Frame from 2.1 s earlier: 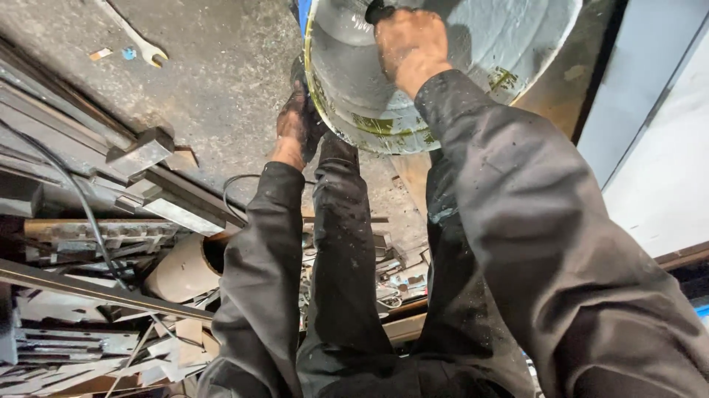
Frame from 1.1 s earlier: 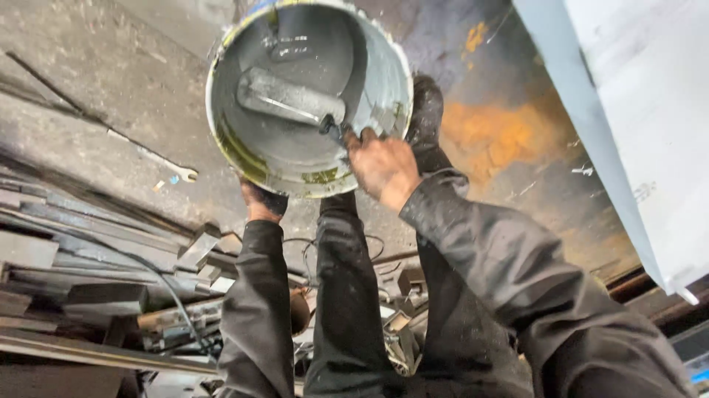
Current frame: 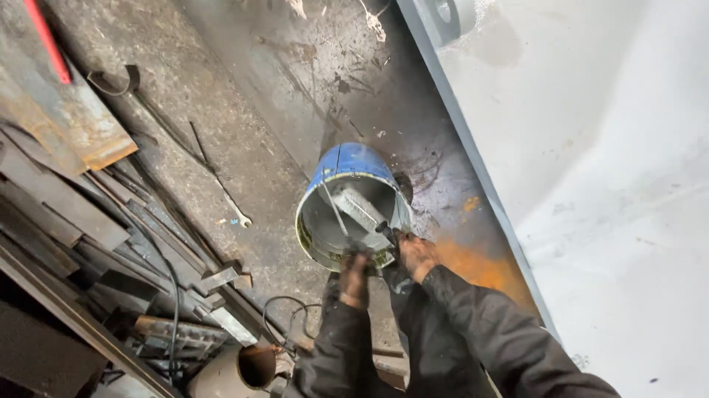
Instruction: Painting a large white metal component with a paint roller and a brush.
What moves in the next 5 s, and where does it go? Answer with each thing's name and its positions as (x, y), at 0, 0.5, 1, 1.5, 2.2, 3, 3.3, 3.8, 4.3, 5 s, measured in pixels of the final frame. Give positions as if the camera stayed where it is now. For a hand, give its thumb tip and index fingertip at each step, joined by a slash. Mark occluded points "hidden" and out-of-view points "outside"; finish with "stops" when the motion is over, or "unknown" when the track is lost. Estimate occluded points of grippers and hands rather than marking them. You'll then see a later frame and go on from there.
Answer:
blue paint bucket: (352, 210) (314, 156) outside outside outside outside stops
paint roller with black handle: (366, 216) (347, 160) outside outside outside outside outside outside outside outside
left hand: (365, 255)/(364, 244) (306, 194)/(304, 193) outside outside outside outside outside/(93, 15) (127, 147)/(134, 147) (104, 140)/(116, 140) (91, 152)/(115, 158)
right hand: (401, 254)/(396, 237) (412, 217)/(403, 193) outside outside outside outside outside outside outside outside

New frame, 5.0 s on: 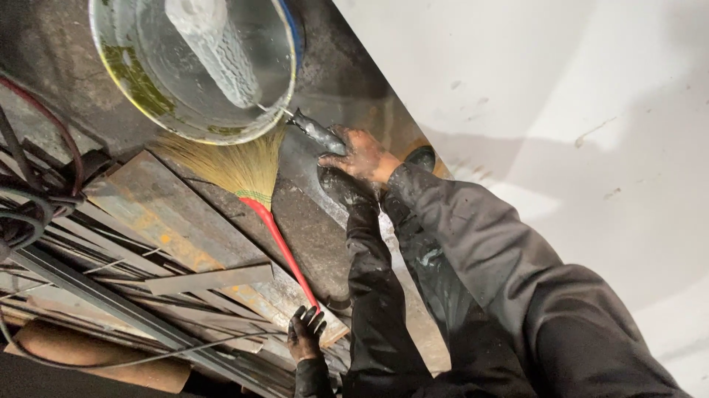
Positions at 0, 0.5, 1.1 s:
paint roller with black handle: (230, 72) (227, 51) (629, 74)
left hand: (298, 316)/(304, 307) (296, 311)/(296, 310) (280, 286)/(262, 284)
right hand: (322, 165)/(329, 140) (336, 156)/(335, 132) (680, 192)/(671, 174)

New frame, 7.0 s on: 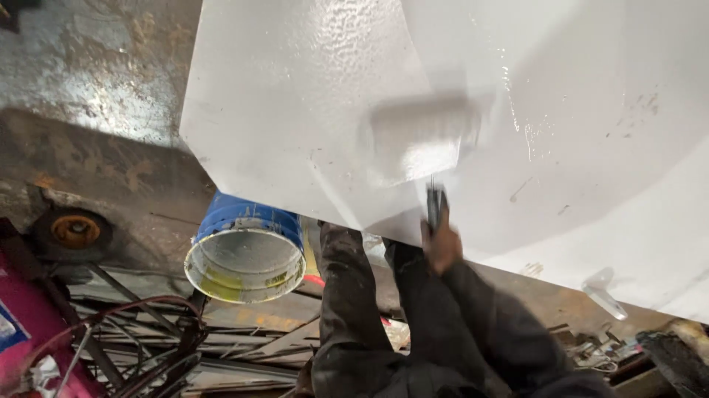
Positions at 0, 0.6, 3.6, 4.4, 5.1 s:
paint roller with black handle: (423, 144) (503, 119) (475, 210) (476, 205) (476, 200)
left hand: (332, 380)/(329, 363) (295, 361)/(296, 344) (344, 387)/(338, 394) (335, 393)/(335, 396) (403, 357)/(402, 358)
right hand: (424, 220)/(449, 195) (517, 146)/(518, 125) (509, 278)/(513, 260) unknown

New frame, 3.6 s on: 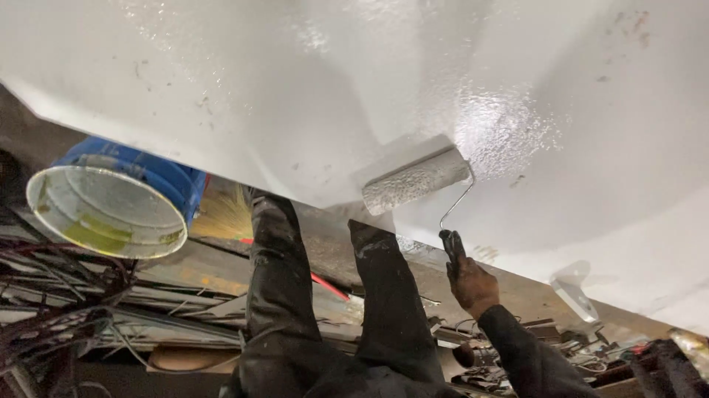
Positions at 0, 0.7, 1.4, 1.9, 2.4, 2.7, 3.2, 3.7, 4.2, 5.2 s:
paint roller with black handle: (421, 182) (419, 176) (416, 168) (166, 237) (176, 166) (227, 142) (195, 164) (234, 153) (215, 148) (185, 178)
left hand: (253, 364)/(253, 369) (248, 368)/(254, 371) (343, 337)/(346, 337) (338, 324)/(339, 317) (328, 329)/(338, 321) (342, 337)/(353, 329) (329, 332)/(339, 322) (322, 330)/(335, 321) (309, 329)/(322, 319) (308, 327)/(320, 317)

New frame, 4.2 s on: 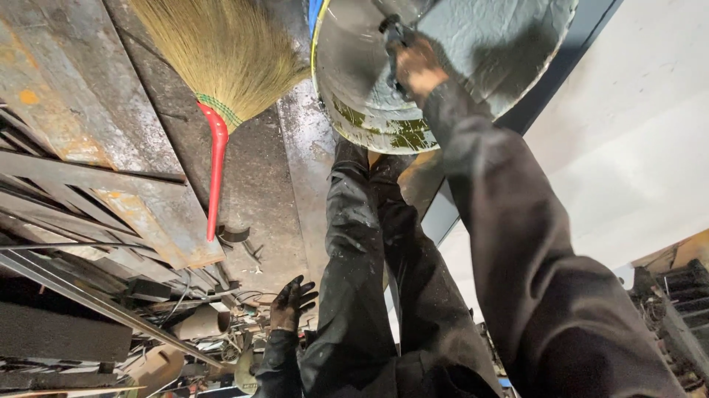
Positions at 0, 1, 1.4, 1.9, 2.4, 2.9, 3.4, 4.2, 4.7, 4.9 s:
paint roller with black handle: (388, 22) (373, 26) (368, 71) (369, 76) (338, 57) (370, 71) (330, 52) (448, 204) (469, 244) (493, 212)
left hand: (295, 286)/(301, 277) (291, 282)/(296, 274) (284, 287)/(287, 277) (297, 304)/(296, 295) (273, 298)/(272, 289) (252, 294)/(251, 283) (243, 289)/(242, 278) (247, 290)/(243, 278) (263, 287)/(259, 277) (258, 283)/(254, 274)
right hand: (394, 67)/(388, 64) (382, 83)/(377, 71) (411, 202)/(409, 157) (403, 207)/(408, 164) (413, 172)/(393, 153) (391, 209)/(398, 170) (388, 195)/(377, 163) (455, 285)/(455, 263) (451, 299)/(468, 288) (470, 272)/(485, 260)

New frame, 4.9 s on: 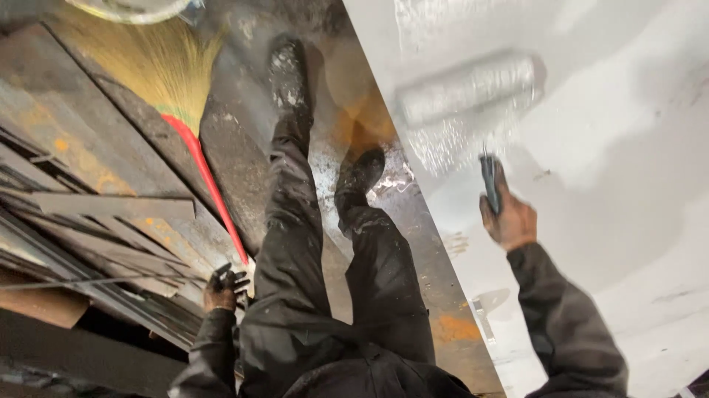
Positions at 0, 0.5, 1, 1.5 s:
paint roller with black handle: (471, 94) (451, 7) outside (457, 149)
left hand: (231, 270)/(230, 262) (193, 255)/(199, 248) (195, 242)/(200, 234) (227, 258)/(231, 250)
right hand: (485, 198)/(498, 171) outside (445, 26)/outside (471, 243)/(482, 218)

